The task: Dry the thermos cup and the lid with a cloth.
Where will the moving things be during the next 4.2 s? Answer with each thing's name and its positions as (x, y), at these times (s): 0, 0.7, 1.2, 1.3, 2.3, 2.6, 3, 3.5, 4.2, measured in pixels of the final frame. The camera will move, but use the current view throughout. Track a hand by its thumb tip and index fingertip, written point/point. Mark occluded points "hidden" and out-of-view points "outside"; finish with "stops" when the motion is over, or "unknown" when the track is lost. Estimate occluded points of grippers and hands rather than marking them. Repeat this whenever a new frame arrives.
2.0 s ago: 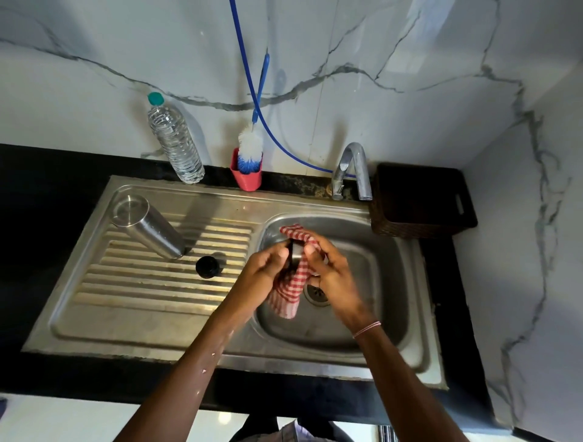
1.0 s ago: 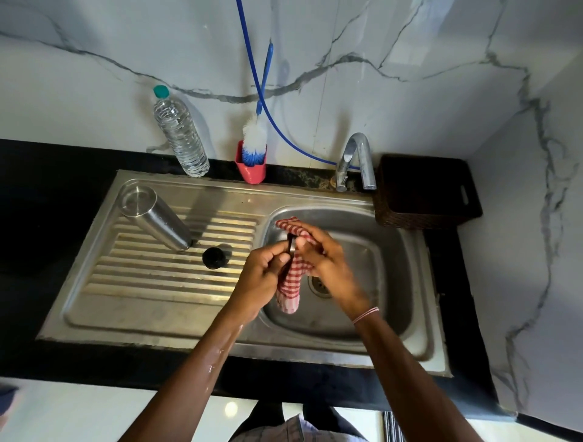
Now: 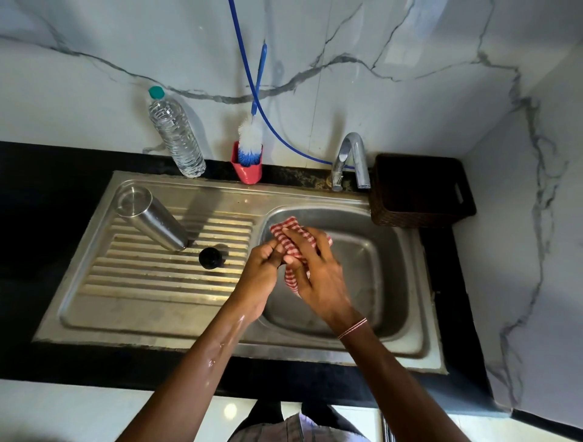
red checkered cloth: (291, 244) (292, 287) (293, 273) (298, 267) (290, 255) (294, 257) (283, 256) (282, 266) (305, 268)
small steel thermos lid: hidden (287, 255) (250, 243) (243, 238) (231, 221) (234, 220) (232, 224) stops
steel thermos flask: (151, 218) (151, 218) (151, 218) (151, 218) (151, 218) (151, 218) (151, 218) (151, 218) (170, 217)
left hand: (283, 250)/(300, 242) (279, 283)/(287, 260) (242, 251)/(251, 244) (238, 255)/(243, 239) (237, 226)/(228, 213) (244, 225)/(234, 214) (224, 223)/(219, 216) (171, 210)/(114, 171) (120, 222)/(122, 219)
right hand: (291, 257)/(289, 230) (303, 241)/(291, 250) (307, 248)/(302, 246) (309, 250)/(304, 248) (299, 235)/(296, 235) (306, 239)/(301, 236) (296, 230)/(291, 234) (307, 236)/(281, 240) (340, 250)/(317, 246)

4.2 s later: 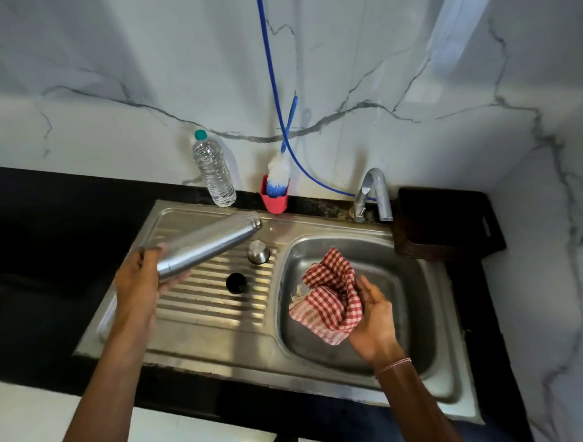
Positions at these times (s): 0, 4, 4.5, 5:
red checkered cloth: (327, 297) hidden hidden (399, 299)
steel thermos flask: (204, 244) (380, 284) (378, 286) (380, 281)
left hand: (163, 247)/(165, 245) (328, 286)/(354, 332) (333, 296)/(349, 321) (327, 284)/(354, 320)

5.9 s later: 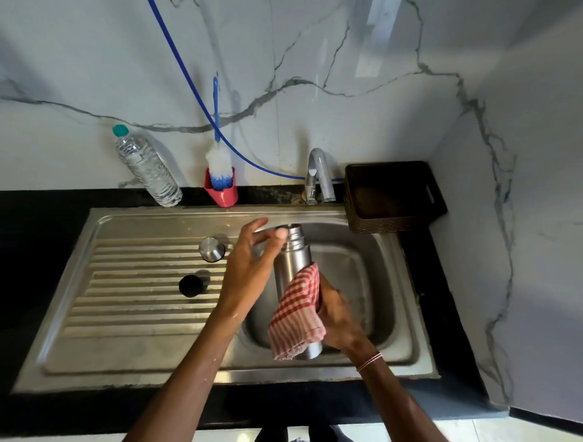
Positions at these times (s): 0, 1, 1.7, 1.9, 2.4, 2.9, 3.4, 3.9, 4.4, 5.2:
red checkered cloth: (297, 313) (288, 319) (292, 316) (287, 297) (295, 318) (296, 320) (305, 318) (311, 263) (330, 253) (337, 272)
steel thermos flask: (297, 287) (292, 303) (292, 297) (288, 284) (290, 295) (286, 292) (276, 276) (268, 240) (265, 247) (272, 261)
left hand: (281, 234)/(272, 223) (270, 223)/(270, 213) (275, 219)/(275, 216) (277, 223)/(268, 238) (263, 226)/(261, 238) (252, 220)/(252, 238) (240, 199)/(238, 225) (217, 192)/(219, 210) (197, 216)/(203, 244) (220, 218)/(223, 239)
right hand: (287, 314)/(297, 285) (294, 328)/(279, 309) (296, 323)/(284, 304) (285, 324)/(292, 273) (298, 332)/(288, 301) (305, 325)/(289, 309) (314, 322)/(293, 314) (320, 261)/(307, 257) (329, 263)/(325, 260) (340, 272)/(326, 260)

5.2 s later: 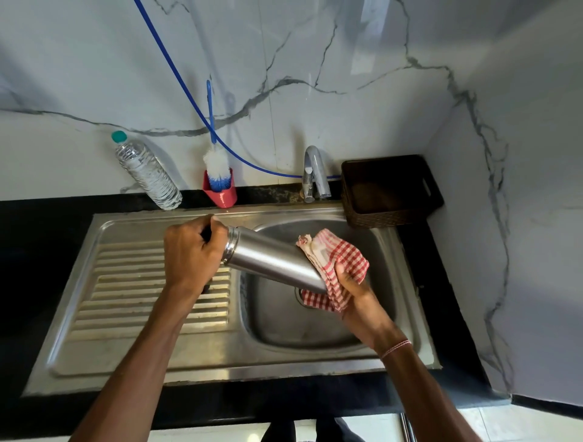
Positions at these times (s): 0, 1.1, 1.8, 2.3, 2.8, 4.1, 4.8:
red checkered cloth: (334, 267) (324, 269) (294, 275) (276, 275) (277, 274) (269, 288) (299, 281)
steel thermos flask: (269, 258) (259, 292) (184, 278) (126, 263) (143, 252) stops
left hand: (216, 218)/(220, 239) (202, 244)/(209, 263) (118, 234)/(124, 246) (95, 224)/(72, 233) (134, 224)/(109, 220) (251, 272)/(267, 268) (287, 274)/(293, 266)
right hand: (337, 267)/(323, 256) (320, 281)/(320, 272) (293, 283)/(292, 274) (275, 283)/(275, 275) (278, 284)/(277, 274) (277, 291)/(277, 280) (300, 275)/(299, 270)

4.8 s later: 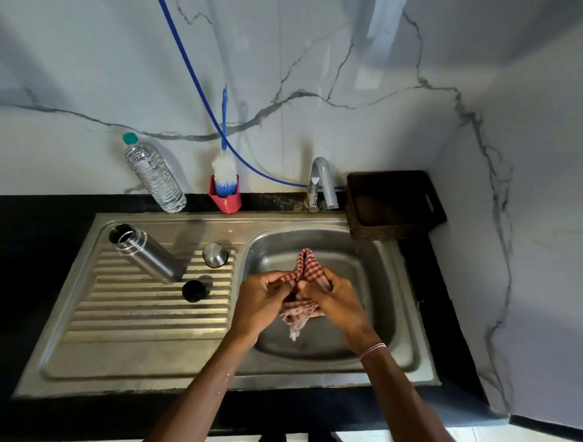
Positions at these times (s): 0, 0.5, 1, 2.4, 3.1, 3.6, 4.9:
red checkered cloth: (303, 290) (316, 286) (363, 266) (372, 207) stops
steel thermos flask: (148, 254) (148, 254) (148, 254) (148, 254) (148, 254) (148, 254) (143, 271)
left hand: (292, 282)/(298, 274) (321, 281)/(327, 278) (330, 238)/(329, 220) (276, 237)/(265, 212) (143, 266)/(102, 262) (158, 264)/(117, 251) (150, 274)/(114, 254)
right hand: (305, 284)/(304, 279) (326, 262)/(319, 281) (372, 260)/(370, 253) (329, 233)/(325, 227) (195, 303)/(193, 277) (173, 298)/(182, 269) (135, 290)/(136, 249)

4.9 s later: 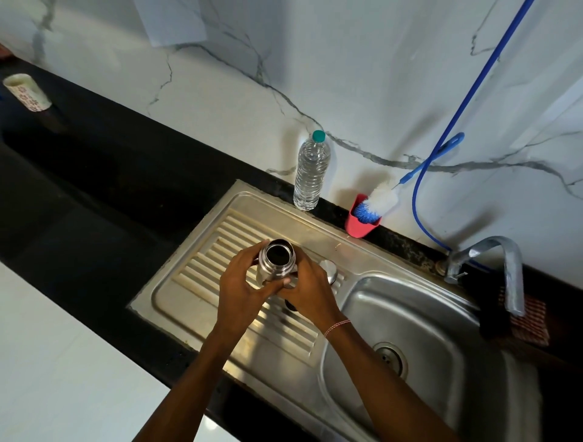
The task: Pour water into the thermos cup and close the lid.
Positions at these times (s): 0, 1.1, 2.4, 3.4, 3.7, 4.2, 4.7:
clear plastic water bottle: (311, 173) (310, 171) (414, 322) (407, 381) (396, 378) (379, 369) (330, 355)
teal bottle cap: (319, 137) (318, 134) (486, 291) (518, 354) (529, 377) (510, 377) (396, 313)
left hand: (290, 280)/(267, 243) (249, 255)/(250, 239) (455, 377)/(420, 280) (467, 441)/(459, 355) (460, 440)/(446, 357) (433, 426)/(422, 343) (365, 394)/(355, 327)
right hand: (267, 285)/(282, 246) (295, 168)/(328, 140) (437, 331)/(471, 293) (510, 364)/(548, 394) (524, 389)/(523, 373) (503, 385)/(489, 354) (383, 320)/(395, 311)

